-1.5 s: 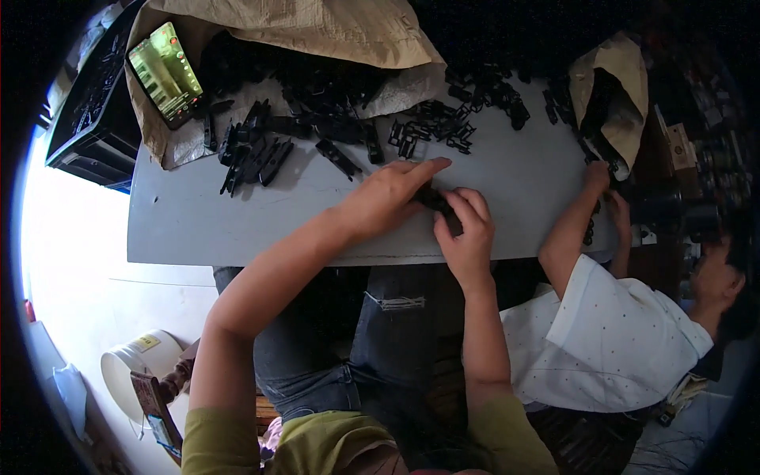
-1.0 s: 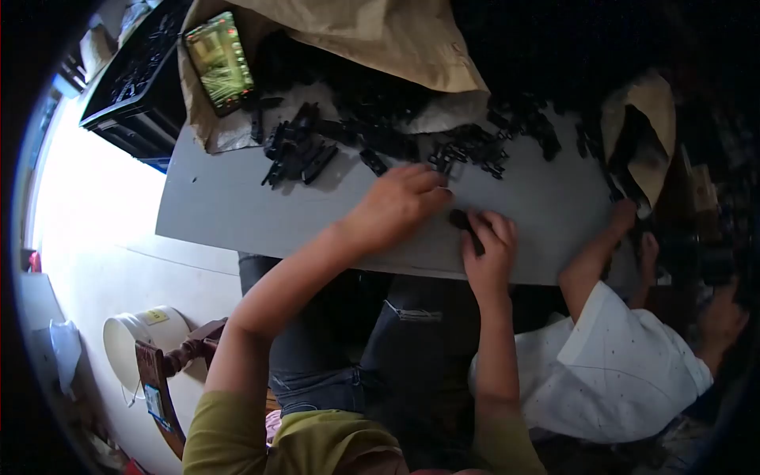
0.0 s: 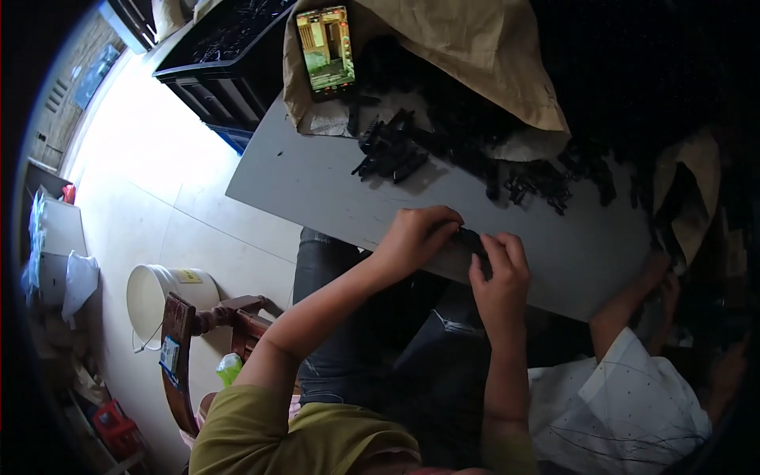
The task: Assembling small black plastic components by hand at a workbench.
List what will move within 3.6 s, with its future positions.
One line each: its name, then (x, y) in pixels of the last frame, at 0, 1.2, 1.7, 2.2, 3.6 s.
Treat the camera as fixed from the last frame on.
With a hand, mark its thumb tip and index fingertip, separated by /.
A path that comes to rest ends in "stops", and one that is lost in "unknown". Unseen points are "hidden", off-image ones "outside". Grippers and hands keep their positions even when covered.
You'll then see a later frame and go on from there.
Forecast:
long black pronged plastic piece: (451, 230) (427, 233) (425, 232) (426, 244) hidden
small black slotted clip: hidden (529, 188) (520, 237) stops
left hand: (453, 227)/(458, 221) (440, 235)/(449, 228) (434, 233)/(447, 231) (441, 239)/(449, 239) (466, 241)/(467, 232)
right hand: (476, 258)/(482, 235) (526, 197)/(534, 189) (578, 207)/(578, 202) (561, 146)/(571, 126) (568, 144)/(581, 124)

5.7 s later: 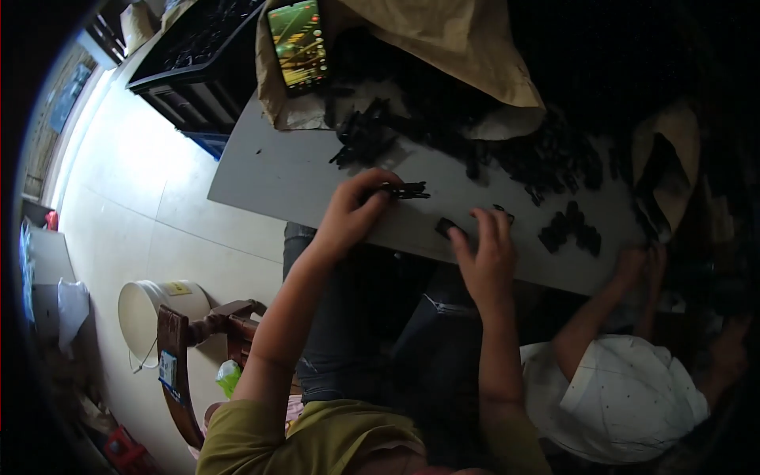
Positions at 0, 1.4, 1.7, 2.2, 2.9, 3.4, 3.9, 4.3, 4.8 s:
long black pronged plastic piece: (404, 190) (413, 228) (415, 233) hidden hidden hidden hidden hidden hidden
black plastic clip cover: (451, 230) (450, 237) (437, 238) hidden hidden hidden hidden hidden hidden
black plastic clip cover: hidden (552, 239) (552, 239) (532, 238) (502, 235) (482, 241) (475, 244) (466, 248) (449, 253)
long black pronged plastic piece: hidden hidden hidden hidden hidden hidden hidden (411, 184) (415, 237)
left hand: (386, 198)/(400, 187) (417, 238)/(426, 216) (422, 242)/(429, 222) (414, 278)/(428, 266) (415, 291)/(419, 279) (390, 210)/(388, 193) (394, 183)/(399, 164) (400, 205)/(410, 188) (422, 234)/(429, 229)
right hand: (458, 228)/(469, 221) (449, 245)/(453, 223) (438, 251)/(443, 229) (500, 254)/(512, 238) (488, 251)/(507, 220) (481, 254)/(487, 242) (477, 254)/(482, 242) (466, 253)/(474, 235) (445, 259)/(452, 237)

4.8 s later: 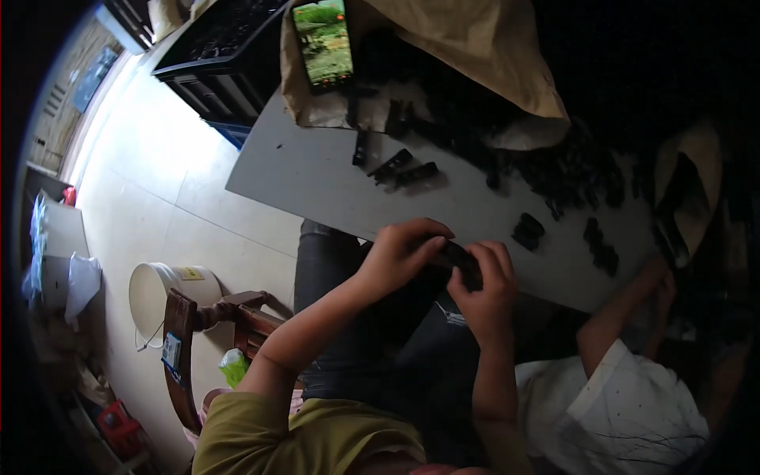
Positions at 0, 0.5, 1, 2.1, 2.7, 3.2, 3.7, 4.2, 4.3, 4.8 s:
black plastic clip cover: (465, 265) (462, 271) (474, 278) hidden hidden hidden hidden hidden hidden hidden
long black pronged plastic piece: (433, 246) (437, 261) (441, 265) hidden hidden hidden hidden hidden hidden hidden
long black pronged plastic piece: (416, 176) (416, 176) (416, 176) (448, 224) (445, 250) (441, 260) hidden hidden hidden hidden
black plastic clip cover: (525, 239) (525, 239) (525, 239) (512, 257) (484, 264) (471, 275) hidden hidden hidden hidden
long black pronged plastic piece: (391, 165) (391, 165) (391, 165) (391, 165) (391, 165) (391, 165) (401, 162) (448, 240) (446, 244) (446, 255)
black plastic clip cover: (532, 226) (532, 226) (532, 226) (532, 226) (532, 226) (532, 226) (524, 236) (482, 255) (481, 256) (476, 267)
left hand: (441, 243)/(448, 239) (441, 252)/(450, 245) (446, 275)/(459, 253) (444, 228)/(446, 208) (443, 262)/(450, 242) (459, 267)/(460, 255) (397, 168)/(389, 151) (455, 252)/(465, 229) (453, 256)/(467, 232) (454, 265)/(464, 241)
right hand: (462, 271)/(470, 249) (455, 284)/(462, 260) (453, 296)/(469, 268) (508, 260)/(516, 244) (476, 272)/(481, 249) (456, 284)/(469, 281) (521, 241)/(532, 221) (472, 262)/(480, 240) (471, 263)/(479, 241) (472, 275)/(474, 248)

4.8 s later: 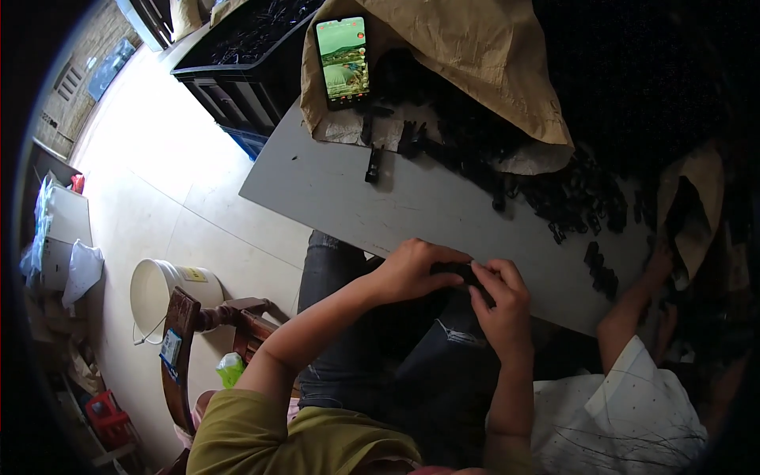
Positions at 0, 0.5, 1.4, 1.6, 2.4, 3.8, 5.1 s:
long black pronged plastic piece: (449, 271) (434, 280) hidden hidden hidden hidden hidden
black plastic clip cover: (477, 283) (465, 295) hidden hidden hidden hidden hidden
long black pronged plastic piece: (373, 165) (373, 165) (373, 163) (368, 182) (424, 210) (429, 257) hidden
black plastic clip cover: hidden hidden (519, 258) (493, 258) (477, 274) (457, 282) hidden
long black pronged plastic piece: (367, 128) (367, 128) (367, 128) (367, 128) (367, 128) (367, 128) (447, 241)
black plastic clip cover: hidden hidden hidden hidden (513, 263) (513, 263) (500, 273)
left hand: (456, 280)/(467, 258) (445, 293)/(458, 273) (371, 192)/(372, 174) (371, 188)/(371, 174) (423, 224)/(430, 200) (437, 254)/(441, 249) (443, 248)/(457, 227)
right hand: (474, 291)/(476, 264) (458, 299)/(470, 281) (512, 261)/(535, 235) (484, 261)/(508, 227) (477, 279)/(487, 264) (441, 285)/(451, 280) (490, 280)/(501, 261)

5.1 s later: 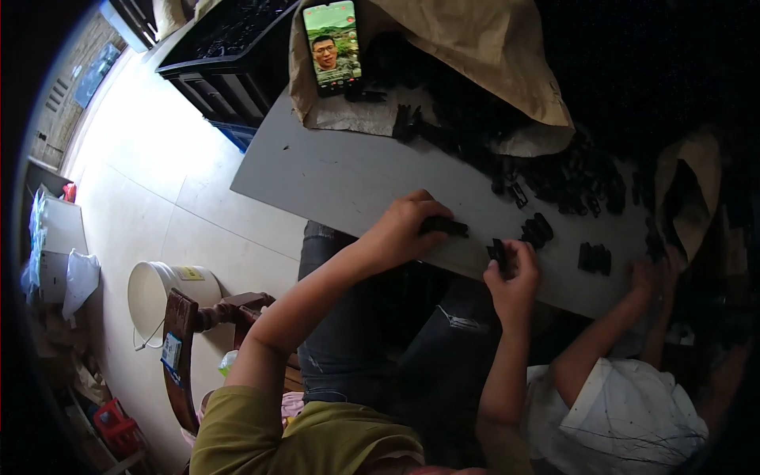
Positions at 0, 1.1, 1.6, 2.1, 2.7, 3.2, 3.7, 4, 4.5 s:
long black pronged plastic piece: (444, 226) (442, 262) hidden hidden hidden hidden hidden hidden hidden
black plastic clip cover: (500, 256) (472, 279) hidden hidden hidden hidden hidden hidden hidden
long black pronged plastic piece: (401, 122) (401, 122) (396, 125) (394, 124) (453, 238) (461, 262) (455, 267) (451, 280) (418, 279)
black plastic clip cover: hidden (526, 250) (519, 247) (518, 253) (487, 247) (482, 272) (487, 282) (473, 284) hidden
left hand: (440, 233)/(453, 211) (451, 264)/(454, 262) (391, 141)/(389, 115) (386, 143)/(392, 117) (422, 232)/(442, 221) (432, 258)/(455, 257) (435, 269)/(459, 255) (450, 292)/(460, 266) (424, 283)/(431, 263)
right hand: (489, 263)/(500, 244) (462, 290)/(472, 284) (513, 256)/(528, 248) (513, 258)/(527, 245) (480, 259)/(488, 236) (475, 287)/(476, 263) (474, 293)/(482, 267) (459, 304)/(471, 274) (513, 259)/(524, 247)

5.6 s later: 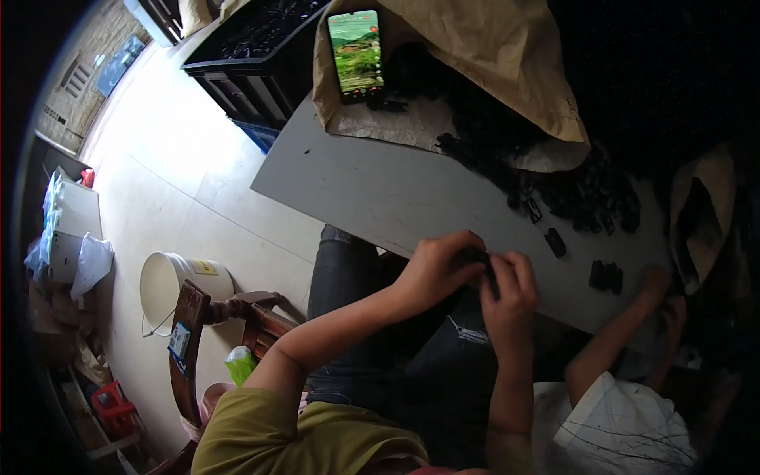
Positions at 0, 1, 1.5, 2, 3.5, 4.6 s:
black plastic clip cover: (555, 242) (548, 253) (493, 240) (493, 275) hidden hidden
long black pronged plastic piece: (452, 146) (441, 147) (456, 228) (465, 260) hidden hidden
long black pronged plastic piece: hidden hidden (453, 167) (453, 167) (456, 252) (431, 302)
black plastic clip cover: hidden (598, 272) (598, 272) (598, 272) (500, 271) hidden
left hand: (476, 264)/(477, 249) (432, 152)/(433, 138) (460, 238)/(472, 215) (475, 269)/(484, 251) (451, 261)/(465, 241) (439, 312)/(447, 297)
right hand: (482, 279)/(492, 254) (545, 258)/(555, 247) (494, 256)/(501, 234) (476, 286)/(488, 277) (487, 279)/(495, 258) (519, 281)/(526, 273)

